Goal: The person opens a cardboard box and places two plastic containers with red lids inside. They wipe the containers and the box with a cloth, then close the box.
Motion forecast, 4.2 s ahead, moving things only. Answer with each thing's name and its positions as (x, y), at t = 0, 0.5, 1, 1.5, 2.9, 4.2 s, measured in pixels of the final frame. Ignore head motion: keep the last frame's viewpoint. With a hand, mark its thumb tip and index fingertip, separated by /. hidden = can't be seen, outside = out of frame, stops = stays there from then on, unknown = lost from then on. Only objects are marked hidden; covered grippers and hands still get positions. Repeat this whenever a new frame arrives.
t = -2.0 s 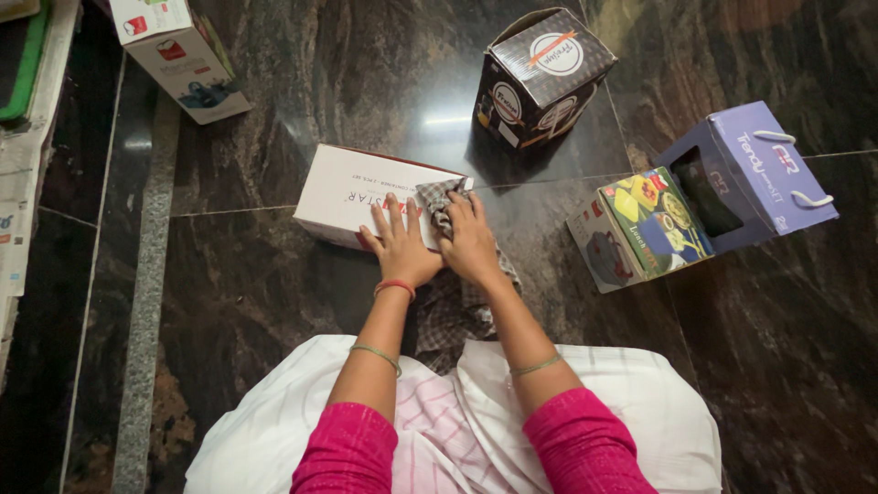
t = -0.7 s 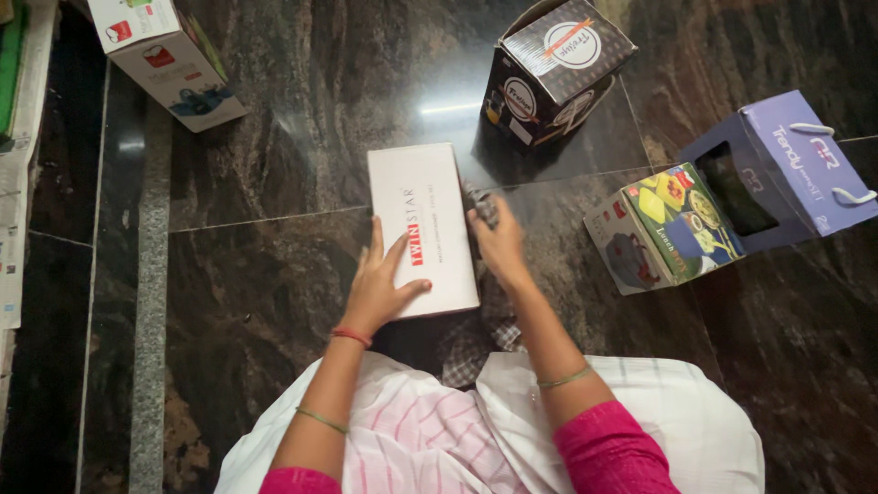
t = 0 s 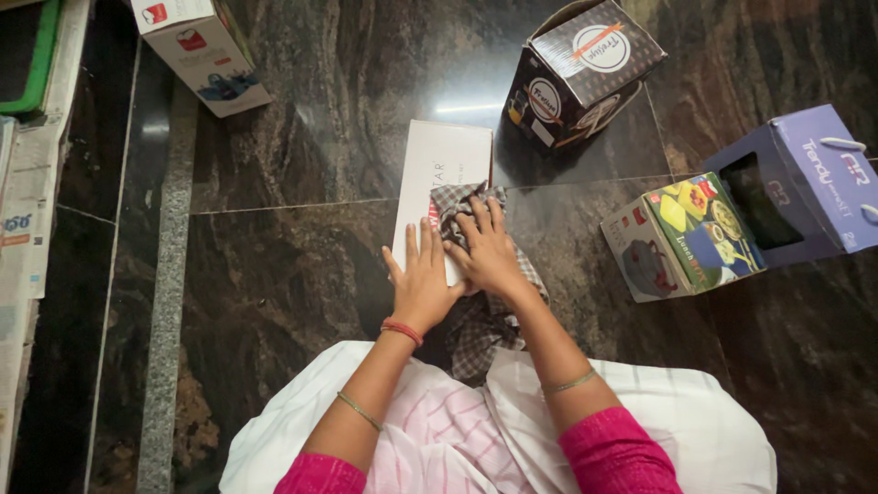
white Twin Star cardboard box: (443, 203) (448, 222) (445, 214) (446, 220) stops
checkered cloth: (483, 281) (482, 292) (487, 289) (466, 287) (492, 294) (499, 315)
left hand: (467, 284)/(433, 230) (436, 299)/(421, 234) (445, 288)/(424, 231) (433, 266)/(416, 232) (459, 275)/(418, 229) (447, 275)/(415, 226)
right hand: (447, 247)/(459, 216) (462, 261)/(455, 245) (497, 214)/(502, 191) (414, 262)/(426, 232) (518, 233)/(540, 217) (536, 230)/(560, 204)

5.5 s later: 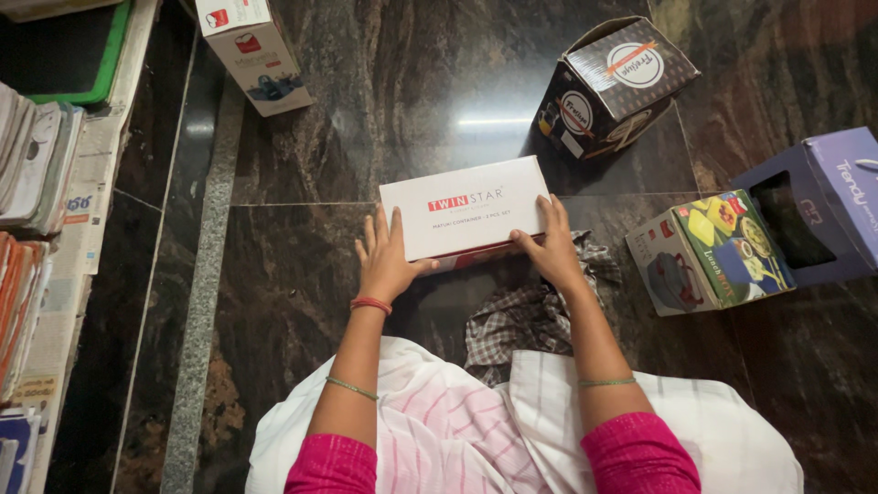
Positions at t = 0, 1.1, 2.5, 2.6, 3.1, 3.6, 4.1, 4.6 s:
white Twin Star cardboard box: (465, 213) (478, 206) stops
left hand: (436, 268)/(394, 207) (453, 263)/(408, 210) (455, 259)/(409, 211) (457, 257)/(410, 209) (451, 262)/(408, 216) stops
right hand: (515, 232)/(542, 197) (512, 230)/(538, 200) (489, 255)/(530, 199) stops

